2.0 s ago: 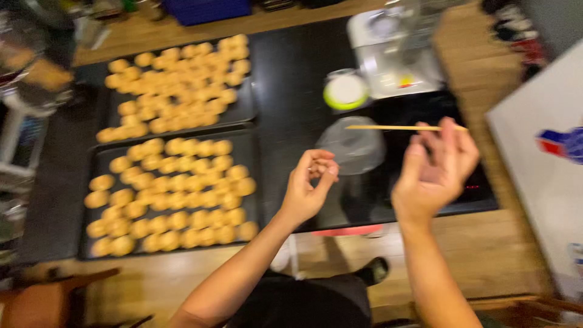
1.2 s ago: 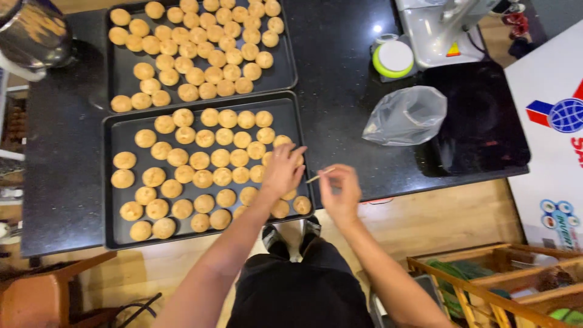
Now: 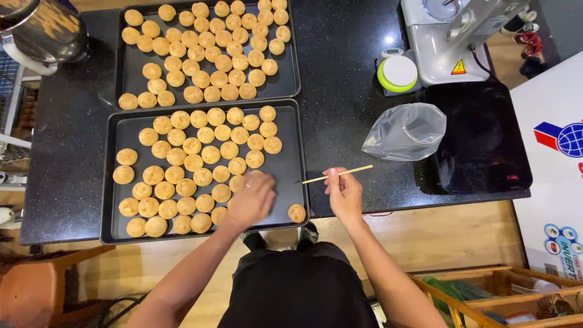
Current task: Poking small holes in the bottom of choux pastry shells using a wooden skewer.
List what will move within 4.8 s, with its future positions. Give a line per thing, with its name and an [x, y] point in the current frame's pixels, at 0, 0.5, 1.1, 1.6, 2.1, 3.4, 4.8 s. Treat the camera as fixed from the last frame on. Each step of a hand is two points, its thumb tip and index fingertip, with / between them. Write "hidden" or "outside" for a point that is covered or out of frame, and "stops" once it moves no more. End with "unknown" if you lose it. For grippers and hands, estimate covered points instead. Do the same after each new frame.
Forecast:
wooden skewer: [337, 174] [337, 181] [303, 179] [338, 173] [321, 177] [312, 166] [326, 177]
choux pastry shell: [296, 213] [293, 220] [281, 207] [272, 196] [256, 198] [280, 198] [289, 218]
choux pastry shell: hidden [249, 197] [249, 197] [249, 197] [249, 197] [249, 197] [259, 191]
left hand: [272, 194]/[273, 181] [306, 233]/[295, 208] [288, 205]/[283, 192] [268, 177]/[282, 183] [259, 172]/[277, 184] [268, 172]/[282, 184] [270, 191]/[265, 186]
right hand: [330, 171]/[324, 176] [329, 175]/[327, 181] [292, 184]/[296, 184] [321, 170]/[312, 181] [287, 179]/[283, 188] [290, 175]/[288, 185] [310, 177]/[305, 186]

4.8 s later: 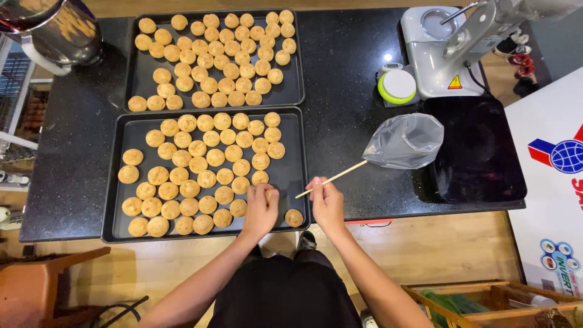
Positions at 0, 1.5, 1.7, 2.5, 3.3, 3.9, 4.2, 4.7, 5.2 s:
wooden skewer: [332, 179] [318, 188] [335, 176] [350, 179] [328, 179] [331, 168] [318, 195] [326, 167] [355, 178]
choux pastry shell: [265, 191] [293, 190] [292, 190] [295, 201] stops
choux pastry shell: [261, 179] [261, 179] [261, 179] [274, 182] [292, 179] [291, 190] [289, 183] [293, 181] [297, 180]
left hand: [276, 192]/[271, 188] [284, 172]/[297, 186] [286, 173]/[293, 186] [279, 178]/[272, 171] [276, 167]/[294, 180] [282, 173]/[295, 187] [277, 167]/[294, 181] [289, 170]/[295, 181] [303, 178]/[293, 172]
right hand: [316, 179]/[310, 188] [297, 186]/[295, 190] [314, 176]/[308, 185] [334, 176]/[325, 184] [298, 182]/[294, 185] [307, 173]/[302, 186] [295, 186]/[291, 186] [300, 178]/[300, 183] [342, 173]/[331, 184]

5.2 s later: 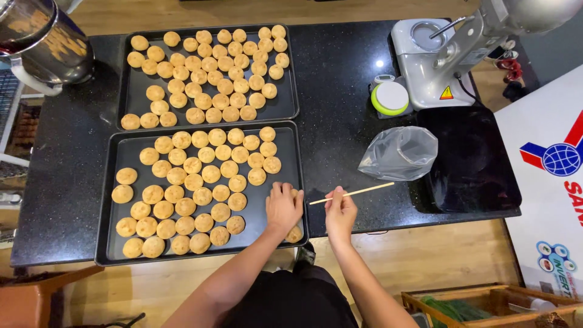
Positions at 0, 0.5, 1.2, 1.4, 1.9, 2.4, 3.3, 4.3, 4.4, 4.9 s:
wooden skewer: [352, 193] [352, 186] [321, 177] [313, 182] [325, 168] [332, 183] [360, 182] [328, 172] [323, 168] [343, 173]
choux pastry shell: [271, 165] [282, 171] [277, 190] [282, 189] [290, 190] [289, 191] [290, 184] stops
choux pastry shell: [268, 149] [268, 149] [268, 149] [268, 149] [268, 149] [268, 149] hidden [279, 169] [280, 167] [282, 159]
left hand: [300, 193]/[290, 187] [289, 177]/[284, 161] [265, 170]/[283, 183] [270, 172]/[288, 184] [277, 178]/[289, 187] [278, 178]/[293, 189] [289, 149]/[274, 140] [270, 151]/[287, 162] [280, 155]/[289, 168] [286, 152]/[280, 156]
right hand: [338, 188]/[328, 199] [338, 183]/[328, 193] [291, 181]/[288, 186] [289, 188]/[284, 189] [294, 183]/[293, 191] [307, 181]/[297, 191] [340, 177]/[331, 186] [294, 162]/[288, 169] [292, 169]/[289, 172] [328, 165]/[321, 170]

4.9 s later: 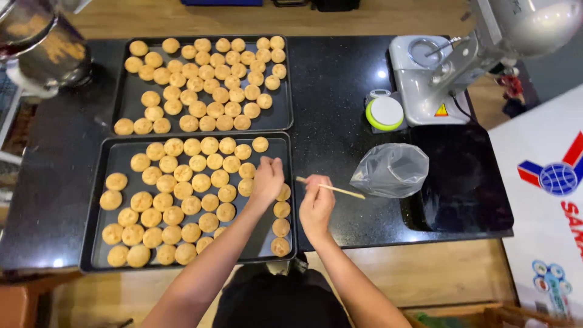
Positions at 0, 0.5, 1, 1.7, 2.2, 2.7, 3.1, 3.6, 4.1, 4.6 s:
wooden skewer: [332, 188] [296, 174] [307, 169] [319, 143] [316, 150] [315, 157] [320, 154] [328, 161] [329, 167] [310, 160]
choux pastry shell: [261, 144] [261, 144] [267, 149] [278, 160] [280, 160] [285, 161] [287, 161] [283, 159] stops
choux pastry shell: [246, 188] [246, 188] [246, 188] [246, 188] [246, 188] [246, 188] [246, 188] [246, 188] [255, 184] [266, 179]
left hand: [277, 159]/[272, 163] [272, 157]/[270, 150] [263, 139]/[255, 122] [263, 134]/[280, 148] [263, 139]/[281, 155] [269, 133]/[282, 151] [271, 134]/[284, 151] [281, 141]/[275, 137] [253, 183]/[246, 166] [252, 157]/[270, 170]
right hand: [317, 178]/[310, 182] [285, 172]/[284, 178] [293, 165]/[290, 171] [286, 145]/[279, 154] [294, 144]/[284, 155] [298, 147]/[290, 155] [303, 146]/[292, 153] [312, 153]/[302, 160] [314, 162]/[304, 170] [285, 160]/[279, 168]

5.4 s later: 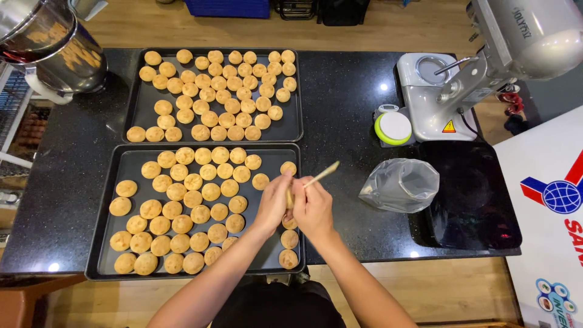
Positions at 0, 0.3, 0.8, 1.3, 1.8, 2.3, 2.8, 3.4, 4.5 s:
wooden skewer: [321, 175] [335, 184] [336, 172] [341, 175] [345, 171] [335, 181] [334, 186] [332, 184] [331, 195]
choux pastry shell: [289, 197] [287, 194] [275, 154] [288, 150] stops
choux pastry shell: [261, 181] [261, 181] [261, 181] [269, 184] [279, 188] [290, 205] [292, 211] [287, 203] [286, 205]
left hand: [285, 174]/[295, 188] [283, 175]/[292, 185] [279, 142]/[266, 141] [264, 169]/[259, 153] [265, 163]/[287, 178] [285, 182]/[299, 197] [286, 190]/[299, 207] [280, 183]/[296, 197] [275, 187]/[295, 205]
right hand: [295, 185]/[291, 187] [307, 179]/[296, 189] [327, 167]/[315, 177] [329, 171]/[319, 182] [320, 166]/[308, 175] [302, 190]/[297, 199] [314, 190]/[304, 204] [309, 187]/[299, 198] [311, 192]/[301, 204]

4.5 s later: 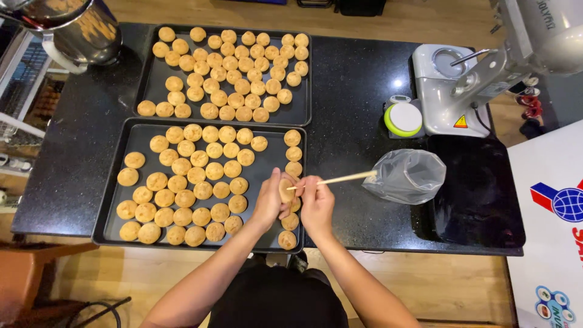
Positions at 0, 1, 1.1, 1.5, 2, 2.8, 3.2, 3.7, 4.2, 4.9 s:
wooden skewer: [332, 180] [343, 194] [343, 195] [336, 198] [326, 205] [330, 210] [316, 209] [337, 205] [324, 193] [305, 181]
choux pastry shell: [286, 190] [275, 237] stops
choux pastry shell: [233, 224] [217, 229] [215, 229] [267, 214] [276, 210] [280, 210] [274, 212] [274, 222] stops
choux pastry shell: [238, 204] [238, 204] [238, 204] [238, 204] [238, 204] [238, 204] [238, 204] [238, 204] [254, 205] [269, 209]
left hand: [275, 169]/[295, 188] [254, 223]/[238, 208] [255, 224]/[243, 207] [261, 201]/[281, 213] [267, 190]/[284, 209] [270, 192]/[286, 209] [265, 194]/[278, 210] [281, 215]/[270, 207] [244, 188]/[256, 194] [262, 191]/[269, 202]
right hand: [312, 177]/[301, 188] [327, 195]/[319, 209] [328, 196]/[319, 210] [315, 202]/[305, 215] [292, 206]/[289, 213] [303, 202]/[291, 214] [292, 205]/[283, 214] [317, 201]/[308, 210] [304, 194]/[296, 204] [272, 200]/[270, 204]

